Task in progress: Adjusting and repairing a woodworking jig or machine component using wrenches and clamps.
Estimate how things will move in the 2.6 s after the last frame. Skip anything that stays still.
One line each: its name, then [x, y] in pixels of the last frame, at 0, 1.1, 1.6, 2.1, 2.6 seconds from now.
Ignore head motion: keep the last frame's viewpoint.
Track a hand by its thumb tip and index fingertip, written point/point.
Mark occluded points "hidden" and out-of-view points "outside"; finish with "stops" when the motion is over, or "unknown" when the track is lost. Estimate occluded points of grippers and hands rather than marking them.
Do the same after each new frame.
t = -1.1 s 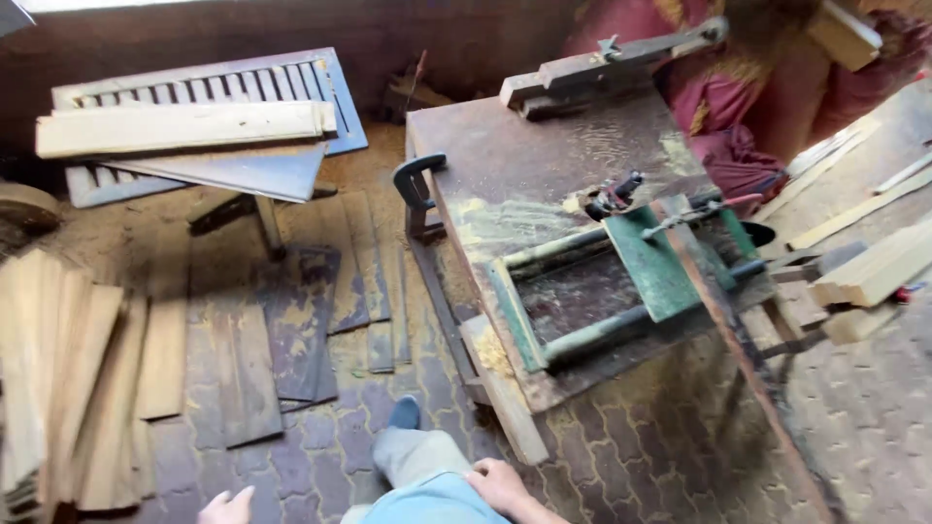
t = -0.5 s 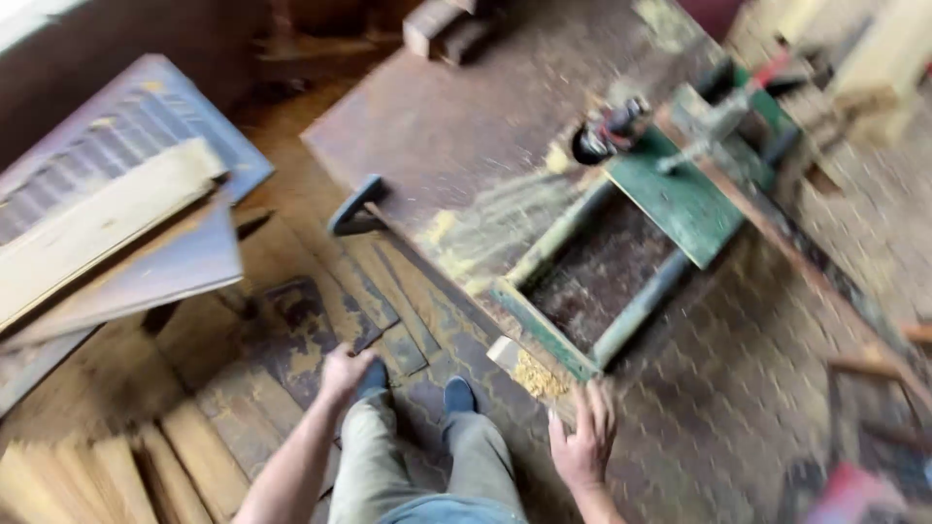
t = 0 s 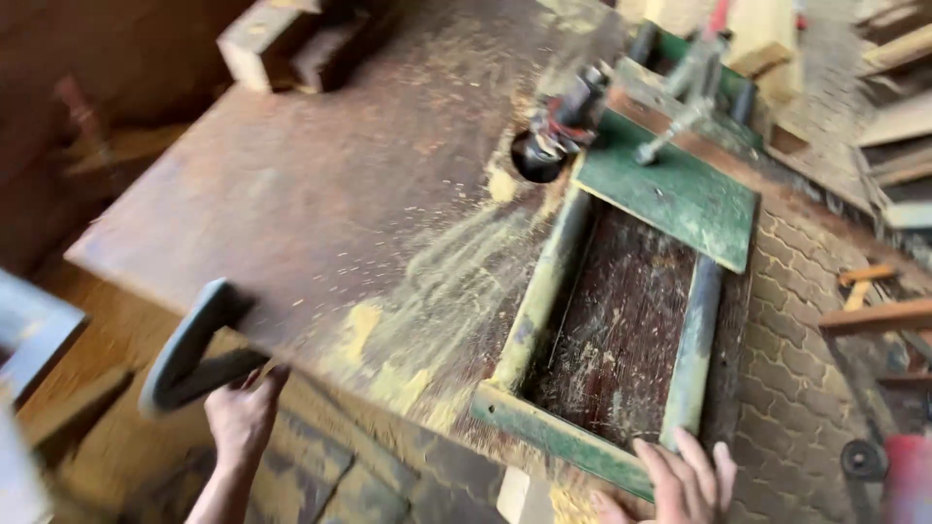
black metal C-clamp: [186, 364] [359, 422] [454, 434] [432, 387] [429, 393]
left hand: [282, 365]/[267, 355] [366, 432]/[369, 423] [457, 436]/[443, 444] [456, 451]/[448, 445] [451, 450]/[445, 441]
right hand: [601, 486]/[649, 440] [585, 469]/[624, 444] outside/[623, 518] [459, 424]/[446, 409] [496, 406]/[478, 389]

